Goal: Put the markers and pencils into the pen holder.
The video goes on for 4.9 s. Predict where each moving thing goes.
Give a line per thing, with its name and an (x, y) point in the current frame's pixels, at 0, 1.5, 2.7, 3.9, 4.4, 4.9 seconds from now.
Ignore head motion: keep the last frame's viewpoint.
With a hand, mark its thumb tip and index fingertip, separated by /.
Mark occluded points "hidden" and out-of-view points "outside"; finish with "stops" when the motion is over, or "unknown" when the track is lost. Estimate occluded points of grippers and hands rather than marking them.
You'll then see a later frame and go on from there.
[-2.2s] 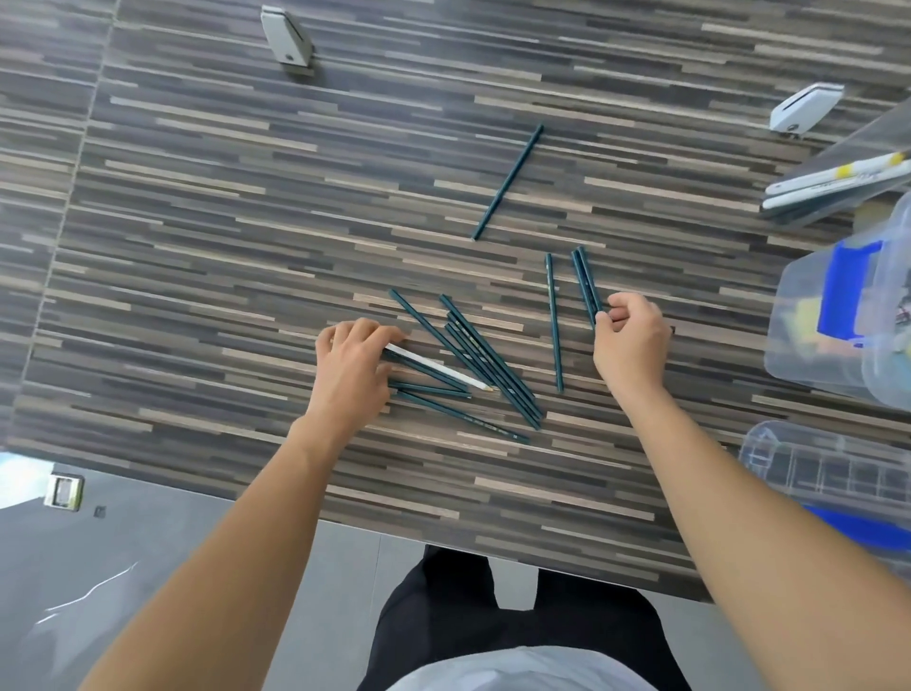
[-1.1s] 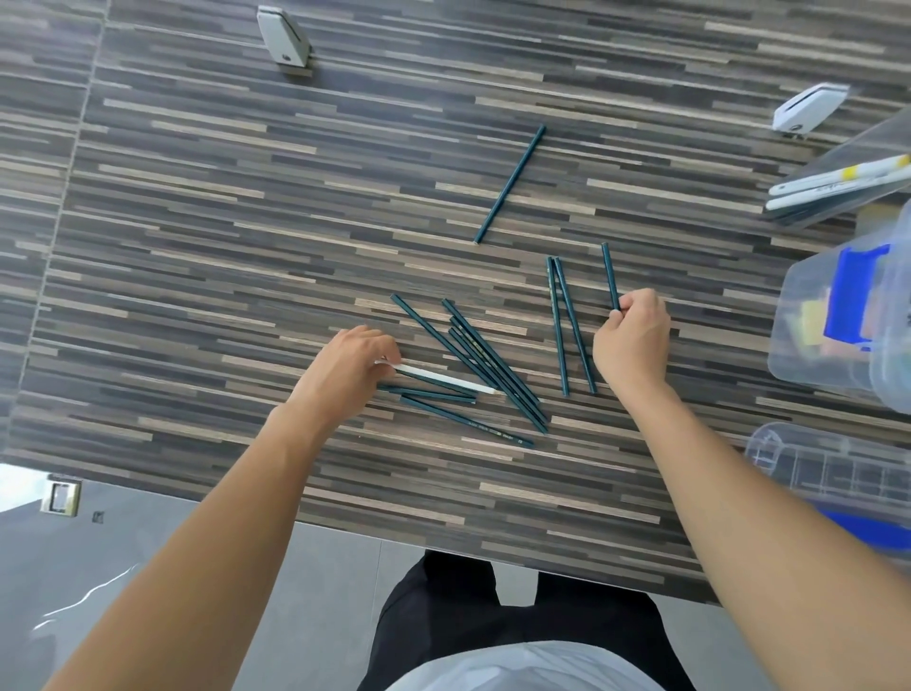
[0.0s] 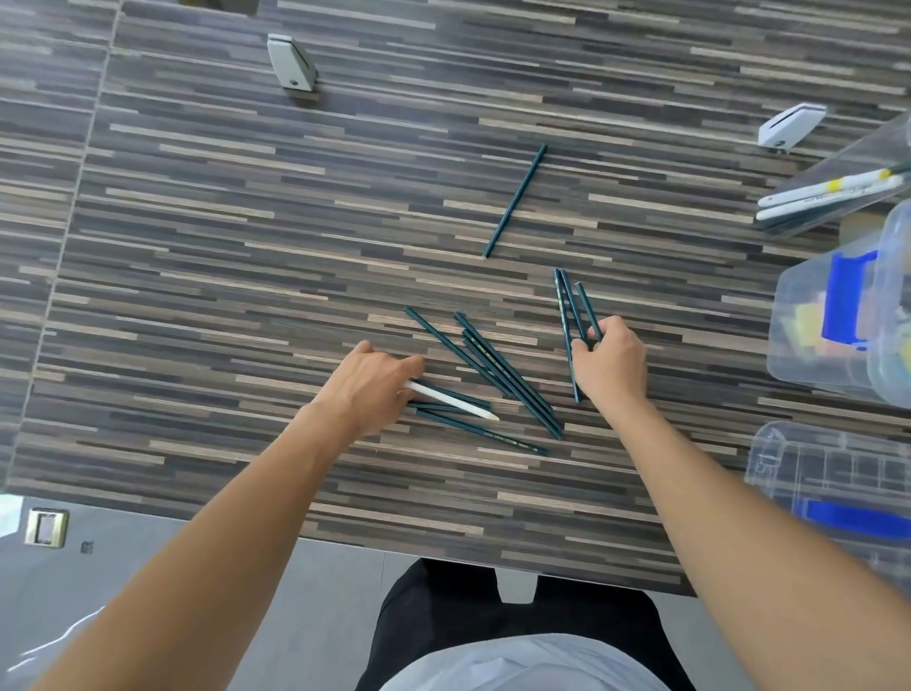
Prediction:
bunch of white and teal pencils: (438, 396) (423, 413) (430, 361) outside outside outside
bunch of teal pencils: (578, 322) (576, 331) (619, 329) outside outside outside
left hand: (413, 384)/(416, 368) (380, 415)/(387, 390) (434, 370)/(425, 403) outside outside outside
right hand: (578, 340)/(590, 335) (573, 350)/(585, 354) (608, 334)/(609, 353) outside outside outside

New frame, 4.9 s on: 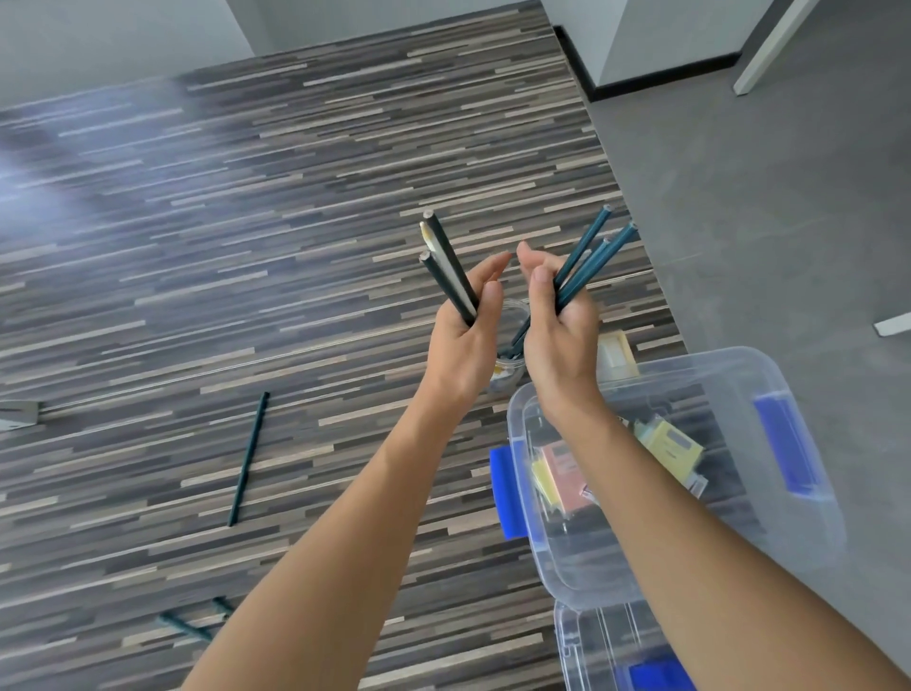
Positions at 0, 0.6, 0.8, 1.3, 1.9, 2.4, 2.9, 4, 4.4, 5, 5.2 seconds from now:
pair of teal pencils: outside outside outside outside outside outside outside (232, 644) (251, 620) (250, 617) (238, 630)
bunch of teal pencils: (251, 684) (251, 684) (251, 684) (251, 684) (251, 684) (251, 684) (256, 661) (287, 656) (271, 662) (271, 646) (284, 633)
left hand: (494, 284)/(505, 262) (509, 299)/(504, 269) (497, 305)/(491, 273) (393, 449)/(393, 401) (211, 690)/(209, 644) outside outside (195, 689)/(206, 653) (210, 658)/(229, 639) (211, 654)/(225, 640) (182, 666)/(199, 654)
right hand: (539, 272)/(519, 255) (517, 292)/(512, 274) (522, 297)/(522, 279) (482, 443)/(482, 416) (337, 632)/(342, 594) (300, 662)/(295, 635) (297, 651)/(294, 626) (315, 647)/(323, 621) (302, 668)/(303, 656) (297, 644)/(303, 627) (307, 630)/(316, 622)

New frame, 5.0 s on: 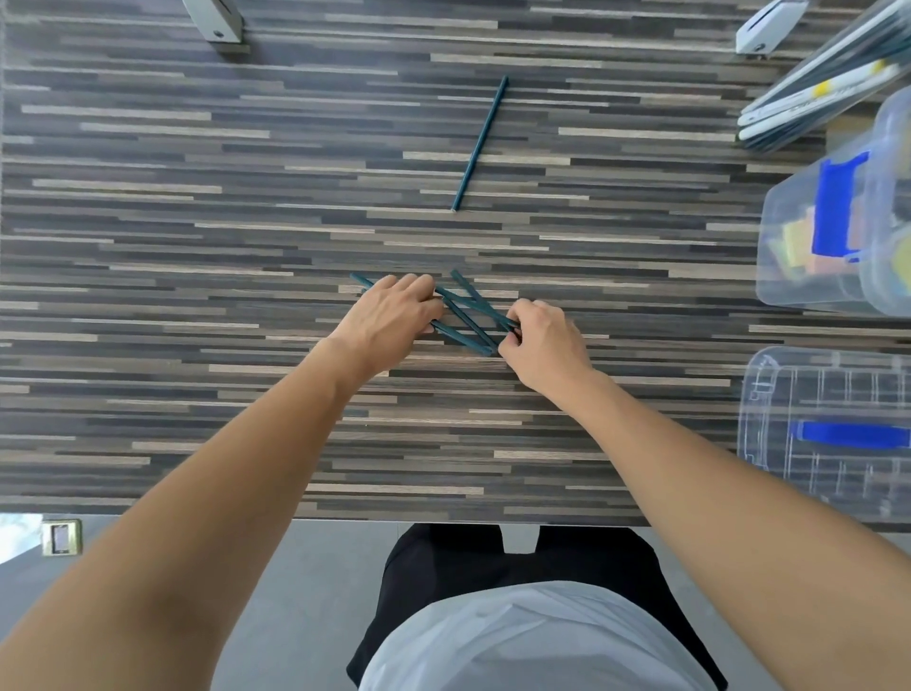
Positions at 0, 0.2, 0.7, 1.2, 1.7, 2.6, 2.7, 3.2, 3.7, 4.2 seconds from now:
pair of teal pencils: (427, 318) (422, 322) (371, 214) (450, 125) (479, 130) (531, 138) (562, 134) outside outside outside
bunch of teal pencils: (495, 319) (518, 307) (517, 335) (491, 327) (472, 314) (700, 268) (763, 250) outside outside outside
left hand: (429, 316)/(437, 311) (411, 314)/(422, 312) (365, 228)/(362, 233) (475, 146)/(458, 147) (487, 147)/(477, 155) (592, 96)/(605, 109) (634, 91)/(641, 93) outside outside outside
right hand: (507, 330)/(511, 320) (526, 318)/(530, 317) (521, 337)/(536, 336) (485, 347)/(499, 332) (483, 330)/(486, 325) (646, 252)/(616, 275) (700, 229)/(666, 232) outside outside outside

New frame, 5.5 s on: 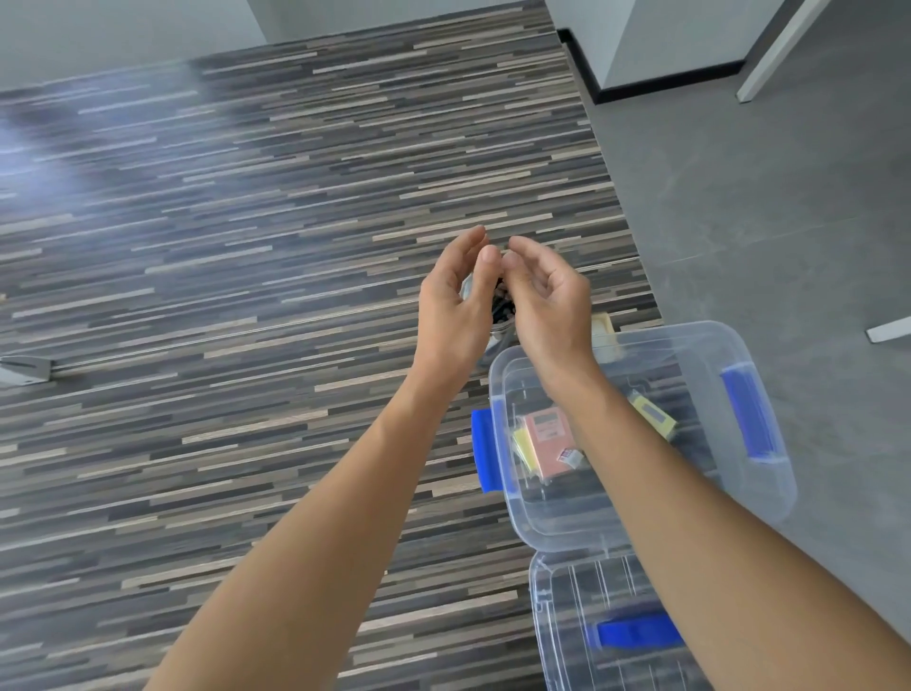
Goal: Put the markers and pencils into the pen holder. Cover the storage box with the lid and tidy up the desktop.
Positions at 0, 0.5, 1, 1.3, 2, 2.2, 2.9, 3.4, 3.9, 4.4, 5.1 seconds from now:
clear box lid with blue handle: (641, 630) (641, 630) (641, 630) (641, 630) (641, 630) (641, 630) (665, 635) (705, 689) (658, 560) (631, 440) (625, 424)
left hand: (489, 252)/(478, 232) (502, 339)/(492, 310) (590, 655)/(564, 572) outside (704, 662)/(680, 602) (700, 643)/(672, 591) (727, 652)/(702, 625) outside (730, 573)/(707, 557) (691, 445)/(669, 430) (681, 428)/(661, 416)
right hand: (506, 256)/(508, 239) (565, 348)/(561, 314) (664, 646)/(664, 575) outside (778, 676)/(789, 653) (766, 638)/(784, 623) (791, 630)/(812, 632) (871, 678)/(908, 688) (819, 548)/(852, 562) (770, 429)/(797, 443) (757, 409)/(780, 422)

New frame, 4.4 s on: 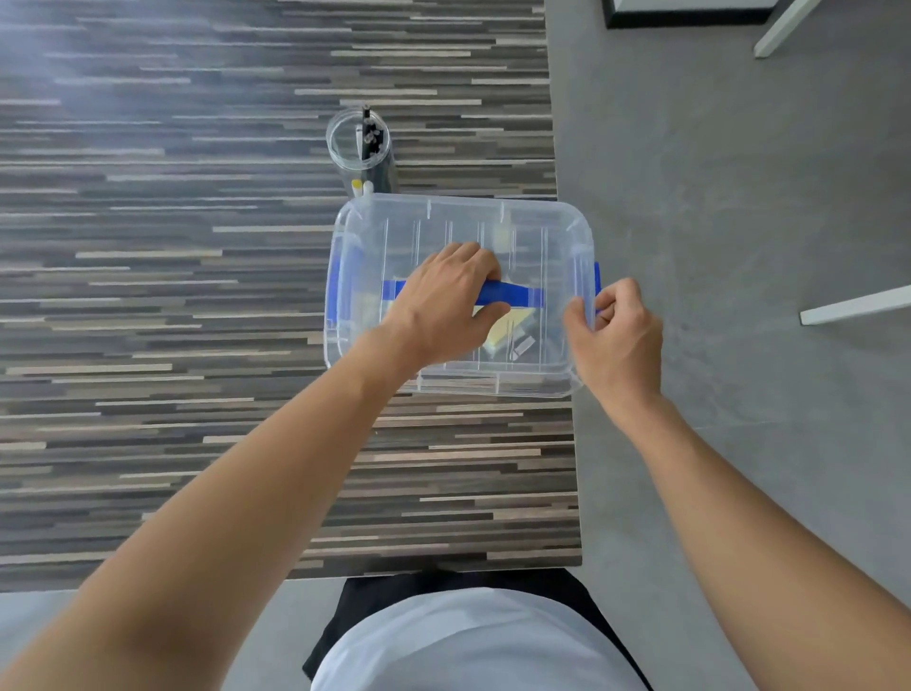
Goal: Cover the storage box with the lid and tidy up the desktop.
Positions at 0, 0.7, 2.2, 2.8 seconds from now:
left hand: (504, 298)/(490, 285) (504, 288)/(493, 276) (358, 271)/(350, 315) (358, 270)/(352, 312)
right hand: (576, 298)/(598, 315) (577, 285)/(596, 301) (579, 279)/(578, 309) (579, 278)/(576, 308)

